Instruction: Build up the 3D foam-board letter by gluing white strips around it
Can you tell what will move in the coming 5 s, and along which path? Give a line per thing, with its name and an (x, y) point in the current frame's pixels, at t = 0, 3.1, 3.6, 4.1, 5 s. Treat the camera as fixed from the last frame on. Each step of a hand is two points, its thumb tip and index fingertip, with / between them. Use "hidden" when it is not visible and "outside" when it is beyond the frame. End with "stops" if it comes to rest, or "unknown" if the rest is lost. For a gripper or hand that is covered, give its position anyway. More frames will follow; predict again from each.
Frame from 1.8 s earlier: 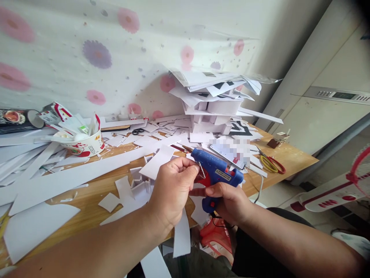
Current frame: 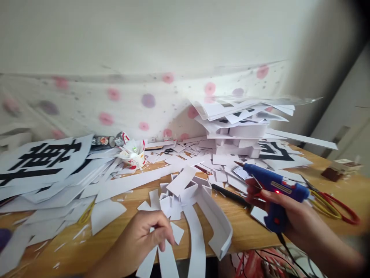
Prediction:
blue hot glue gun: (277, 188) (316, 192) (301, 211) (283, 236) (270, 214)
right hand: (259, 189)/(253, 179) (291, 196)/(293, 199) unknown

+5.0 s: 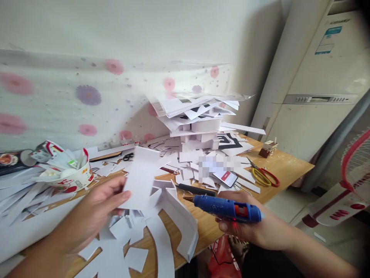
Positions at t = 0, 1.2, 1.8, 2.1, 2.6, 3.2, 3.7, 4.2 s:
blue hot glue gun: (227, 208) (217, 211) (218, 212) (218, 212) (219, 211) (218, 207) (211, 224) (211, 237)
short curved white foam strip: hidden (164, 184) (164, 185) (164, 186) (164, 185) (163, 185) (161, 188) (162, 192)
right hand: (219, 226)/(221, 220) (206, 229)/(217, 226) (206, 230)/(215, 228) (206, 229)/(215, 228) (207, 225)/(217, 228) (204, 224)/(206, 222) (203, 231)/(197, 210) (197, 243)/(195, 230)

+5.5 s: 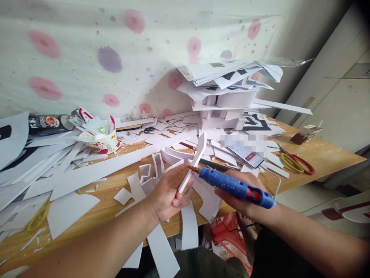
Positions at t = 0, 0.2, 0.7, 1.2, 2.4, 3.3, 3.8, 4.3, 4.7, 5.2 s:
blue hot glue gun: (235, 187) (227, 203) (232, 198) (233, 192) (230, 204) (235, 195) (230, 178) (237, 169) (237, 173) (246, 173)
short curved white foam strip: (194, 163) (194, 163) (193, 162) (192, 162) (188, 156) (187, 155) (183, 152) (183, 152) (184, 152) (181, 155)
left hand: (193, 169)/(189, 181) (195, 169)/(193, 176) (193, 170)/(193, 179) (192, 167)/(195, 175) (188, 161)/(190, 168) (185, 158)/(182, 165) (185, 157)/(179, 164) (187, 158)/(179, 165) (186, 159)/(184, 168) (190, 167)/(191, 168)
right hand: (218, 195)/(225, 196) (220, 208)/(222, 204) (222, 199)/(219, 192) (220, 193)/(219, 189) (220, 202)/(215, 189) (229, 200)/(238, 201) (223, 196)/(221, 189) (235, 190)/(227, 186) (226, 190)/(232, 189) (234, 189)/(238, 187)

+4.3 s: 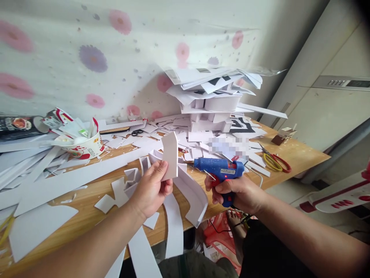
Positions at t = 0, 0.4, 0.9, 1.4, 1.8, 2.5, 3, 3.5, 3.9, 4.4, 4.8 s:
blue hot glue gun: (221, 171) (221, 175) (230, 175) (233, 176) (229, 182) (231, 185) (232, 185) (233, 188) (233, 188) (232, 192) (232, 195)
short curved white foam strip: (170, 156) (171, 156) (167, 159) (164, 163) (171, 163) stops
left hand: (173, 162)/(166, 169) (172, 163)/(171, 172) (176, 171)/(177, 172) (178, 177)/(180, 179) (176, 178)/(176, 175) (176, 179)/(179, 175) (175, 178)/(179, 176) (176, 177)/(178, 179) (176, 176)/(177, 177) (177, 176)/(178, 179) (175, 177)/(179, 175)
right hand: (219, 192)/(212, 188) (211, 192)/(217, 191) (218, 191)/(222, 189) (225, 191)/(229, 191) (225, 199)/(228, 195) (226, 201)/(232, 196) (224, 201)/(234, 198) (224, 203)/(234, 200) (226, 201)/(236, 200) (224, 202)/(233, 201) (222, 206)/(233, 205)

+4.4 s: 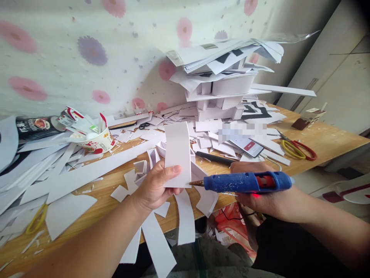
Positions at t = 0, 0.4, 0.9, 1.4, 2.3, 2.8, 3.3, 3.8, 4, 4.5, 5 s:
blue hot glue gun: (246, 183) (246, 186) (246, 185) (246, 188) (245, 184) (248, 190) (245, 179) (238, 192) (237, 185) (240, 178) (243, 178)
short curved white foam strip: (177, 154) (177, 155) (177, 157) (178, 157) (179, 158) (181, 162) (171, 158) (174, 162) (175, 164) (178, 166) (172, 156)
left hand: (183, 167)/(185, 171) (181, 169)/(186, 166) (182, 169)/(184, 172) (182, 170)/(184, 175) (184, 171)/(185, 174) (179, 174)/(185, 178) (170, 171)/(177, 192) (171, 171)/(173, 199) (177, 178)/(174, 206) (180, 183)/(173, 204) (168, 160)/(179, 186)
right hand: (236, 194)/(248, 193) (234, 197)/(248, 197) (235, 195)/(248, 196) (237, 197)/(247, 198) (235, 195)/(248, 196) (230, 197)/(245, 200) (223, 192)/(234, 196) (217, 202)/(234, 205) (216, 195)/(235, 199) (217, 188)/(234, 193) (220, 186)/(235, 192)

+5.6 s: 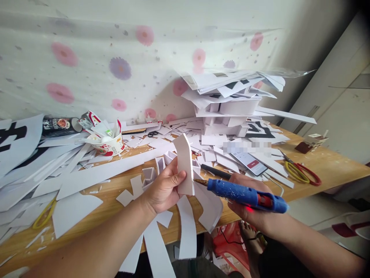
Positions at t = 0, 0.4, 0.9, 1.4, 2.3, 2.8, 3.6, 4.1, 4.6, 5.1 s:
blue hot glue gun: (245, 196) (242, 200) (241, 204) (243, 201) (249, 194) (252, 191) (262, 183) (268, 182) (268, 178) (244, 206)
short curved white foam strip: (184, 164) (183, 167) (185, 169) (186, 171) (189, 173) (190, 175) (193, 179) (194, 180) (194, 182) (185, 168)
left hand: (188, 172)/(190, 157) (186, 167)/(192, 157) (189, 169)/(193, 157) (190, 170)/(193, 159) (192, 174)/(195, 160) (193, 176)/(197, 163) (195, 181)/(200, 166) (198, 184)/(201, 168) (197, 185)/(201, 168) (189, 168)/(191, 159)
right hand: (230, 198)/(239, 206) (231, 206)/(236, 209) (234, 210)/(235, 212) (234, 206)/(239, 211) (237, 200)/(245, 205) (238, 194)/(244, 200) (244, 185)/(253, 193) (246, 182)/(251, 189) (248, 179)/(258, 188) (239, 212)/(237, 213)

